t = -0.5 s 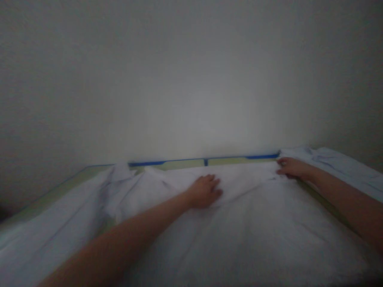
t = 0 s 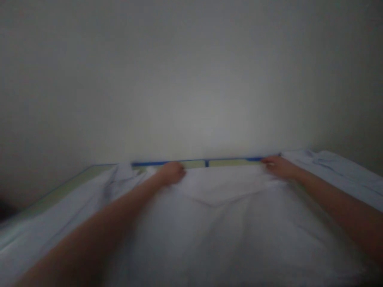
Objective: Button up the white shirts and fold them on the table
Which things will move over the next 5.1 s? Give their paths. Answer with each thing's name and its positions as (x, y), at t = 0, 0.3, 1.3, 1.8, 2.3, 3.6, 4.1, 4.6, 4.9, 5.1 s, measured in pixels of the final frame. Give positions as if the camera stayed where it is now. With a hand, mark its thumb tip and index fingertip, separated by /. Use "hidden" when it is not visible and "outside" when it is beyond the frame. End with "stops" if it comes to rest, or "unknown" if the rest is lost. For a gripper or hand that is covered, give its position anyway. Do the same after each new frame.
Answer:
white collared shirt: (218, 219) (212, 215) (212, 208) (217, 210) (216, 211) (216, 212) (220, 211) (217, 212) (217, 208) (216, 204)
left hand: (187, 173)/(184, 174) (165, 174)/(163, 176) (146, 172)/(151, 165) (148, 170)/(150, 169) (163, 176)/(164, 164) (188, 181)/(180, 168) (187, 181)/(179, 168) unknown
right hand: (268, 168)/(261, 164) (256, 171)/(255, 171) (258, 169)/(255, 163) (259, 168)/(257, 162) (258, 177)/(254, 168) (250, 176)/(250, 165) (186, 180)/(189, 170) (247, 175)/(248, 165) (257, 174)/(257, 164) (255, 172)/(255, 163)

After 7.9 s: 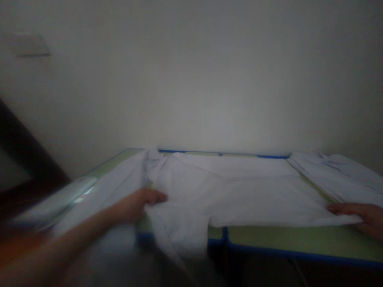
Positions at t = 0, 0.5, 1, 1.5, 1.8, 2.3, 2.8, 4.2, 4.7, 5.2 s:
white collared shirt: (233, 194) (230, 174) (228, 175) (226, 174) (224, 174) (218, 176) (227, 171) (228, 174) (236, 183) (234, 184)
left hand: (152, 212)/(152, 211) (177, 165)/(180, 170) (179, 164)/(177, 167) (177, 164)/(176, 167) (177, 165)/(176, 167) (180, 168)/(177, 167) (180, 171)/(179, 167) (154, 173)/(161, 159) (143, 188)/(155, 178) (147, 192)/(153, 185)
right hand: (354, 217)/(337, 211) (310, 171)/(296, 176) unknown

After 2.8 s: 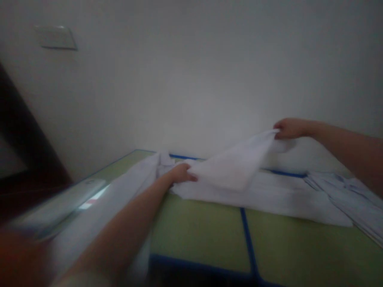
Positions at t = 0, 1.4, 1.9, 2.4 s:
white collared shirt: (248, 187) (251, 190) (257, 200) (254, 201)
left hand: (196, 180)/(193, 175) (172, 181)/(180, 166) (160, 198)/(171, 186) (162, 202)/(168, 194)
right hand: (276, 137)/(276, 135) (347, 215)/(335, 204) unknown

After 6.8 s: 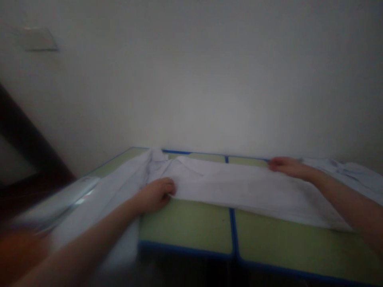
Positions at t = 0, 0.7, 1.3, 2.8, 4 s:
white collared shirt: (239, 187) (227, 188) (227, 187) (229, 181) (235, 182)
left hand: (167, 197)/(173, 199) (155, 196)/(161, 194) (152, 190)/(161, 187) (216, 196)/(224, 178) (225, 196)/(230, 177)
right hand: (271, 171)/(270, 170) (213, 173)/(210, 171) (212, 169)/(212, 168) (306, 190)/(308, 189) (262, 194)/(263, 178)

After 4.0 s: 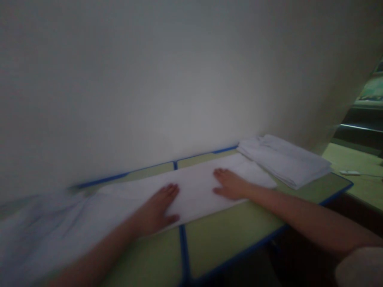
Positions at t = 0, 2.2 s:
left hand: (176, 218)/(179, 190) (100, 253)/(103, 221)
right hand: (216, 193)/(214, 175) (243, 183)/(238, 171)

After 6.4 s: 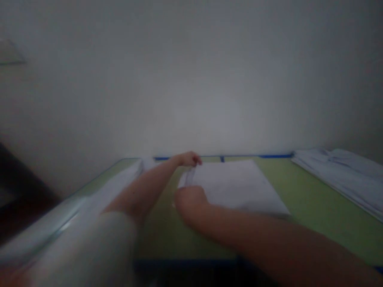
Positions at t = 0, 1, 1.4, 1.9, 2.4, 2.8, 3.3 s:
white collared shirt: (230, 187) (232, 205) (228, 205) (230, 203) (256, 125) (262, 223) (253, 220)
left hand: (195, 165)/(201, 164) (206, 191)/(201, 189) (224, 171)/(221, 163) (214, 164)/(216, 162) (223, 94)/(222, 97) outside (224, 169)/(223, 164)
right hand: (177, 202)/(175, 204) (275, 182)/(267, 177) (248, 179)/(249, 169) (251, 169)/(247, 167) (292, 101)/(292, 99) outside/(314, 276) (268, 186)/(266, 167)

